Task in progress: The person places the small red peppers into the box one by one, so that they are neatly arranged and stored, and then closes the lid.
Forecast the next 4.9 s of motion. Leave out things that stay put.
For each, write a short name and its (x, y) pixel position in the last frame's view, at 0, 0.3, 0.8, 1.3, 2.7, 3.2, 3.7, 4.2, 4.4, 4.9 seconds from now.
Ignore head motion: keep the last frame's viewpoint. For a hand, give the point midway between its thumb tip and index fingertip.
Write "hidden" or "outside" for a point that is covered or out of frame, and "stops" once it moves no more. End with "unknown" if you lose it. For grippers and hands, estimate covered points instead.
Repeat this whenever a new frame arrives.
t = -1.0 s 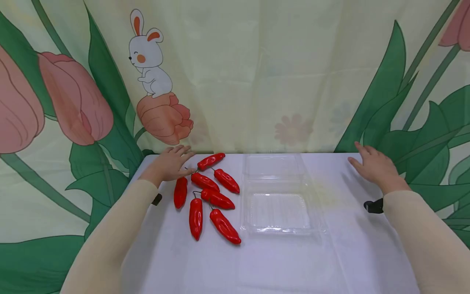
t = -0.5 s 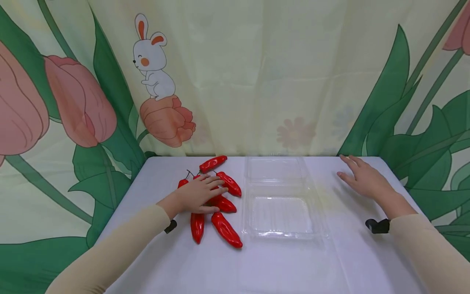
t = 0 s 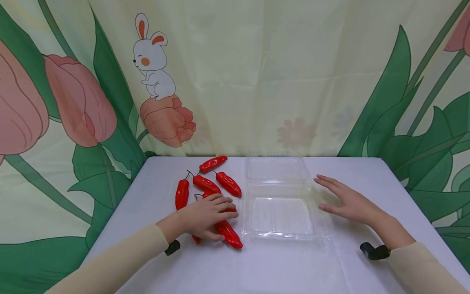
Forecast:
small red pepper: (228, 233) (229, 235) (230, 235) (231, 234) (254, 217) (265, 215) (273, 215) (281, 217) (282, 219) (287, 225)
left hand: (232, 229) (230, 236) (231, 238) (228, 240) (250, 225) (261, 222) (272, 222) (279, 222) (280, 223) (286, 228)
right hand: (320, 193) (314, 200) (314, 194) (315, 194) (313, 198) stops

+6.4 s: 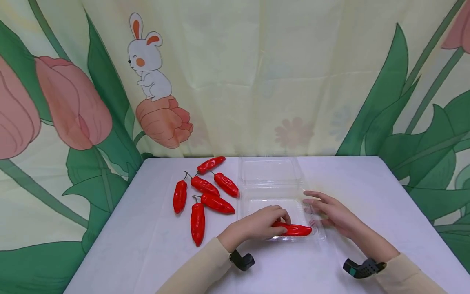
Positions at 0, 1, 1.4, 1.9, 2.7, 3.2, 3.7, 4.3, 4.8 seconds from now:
left hand: (291, 230) (284, 223) (279, 219) (272, 213) (252, 205) (240, 205) (228, 204) (222, 208) (219, 208)

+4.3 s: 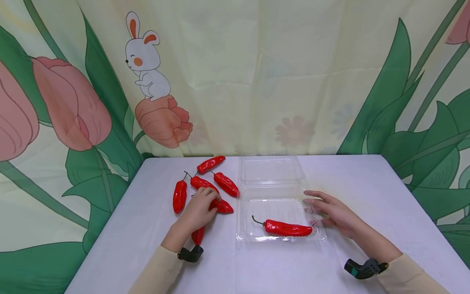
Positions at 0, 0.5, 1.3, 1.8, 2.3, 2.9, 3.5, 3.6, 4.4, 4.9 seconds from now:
small red pepper: (219, 205) (216, 204) (216, 205) (218, 204) (218, 201) (220, 200) (223, 197) (224, 197) (232, 198) (238, 198)
left hand: (222, 208) (219, 207) (220, 208) (223, 206) (221, 203) (222, 202) (224, 199) (226, 199) (233, 198) (241, 198)

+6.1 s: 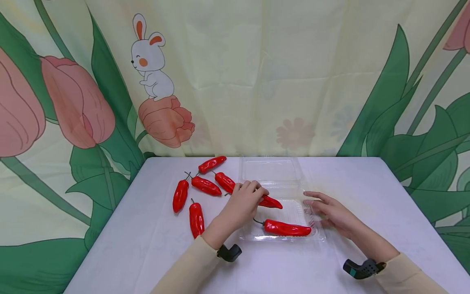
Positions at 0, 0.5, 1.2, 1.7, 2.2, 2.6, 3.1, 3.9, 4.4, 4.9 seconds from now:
small red pepper: (266, 201) (274, 205) (284, 212) (290, 217) (290, 219) (290, 219) (289, 219) stops
left hand: (266, 201) (275, 206) (286, 213) (292, 216) (291, 216) (290, 220) (289, 220) (268, 211) (245, 206) (226, 207)

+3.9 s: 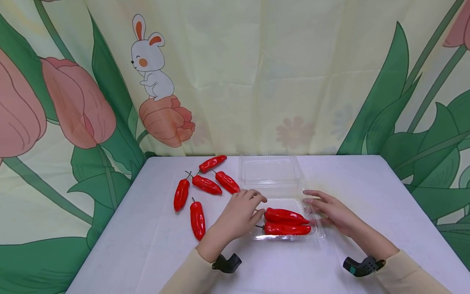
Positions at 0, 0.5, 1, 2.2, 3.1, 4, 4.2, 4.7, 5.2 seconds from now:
small red pepper: (198, 220) (198, 220) (198, 220) (205, 221) (216, 222) (213, 214) stops
left hand: (268, 209) (245, 205) (226, 206) (199, 218) (218, 220) (217, 213) (216, 210) (217, 205) (216, 199)

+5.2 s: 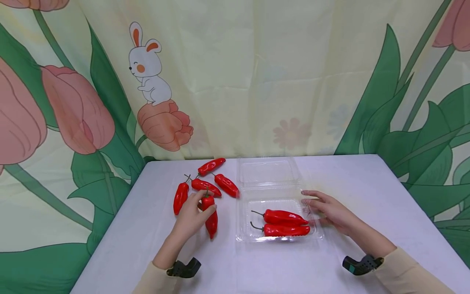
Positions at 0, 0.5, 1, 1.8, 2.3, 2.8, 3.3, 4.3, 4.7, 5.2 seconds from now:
small red pepper: (210, 216) (210, 212) (213, 209) (231, 191) (236, 195) (246, 196) (253, 199) (268, 202) (273, 202) (280, 204)
left hand: (215, 201) (211, 190) (211, 188) (220, 191) (225, 189) (235, 189) (243, 192) (260, 194) (263, 196) (268, 202)

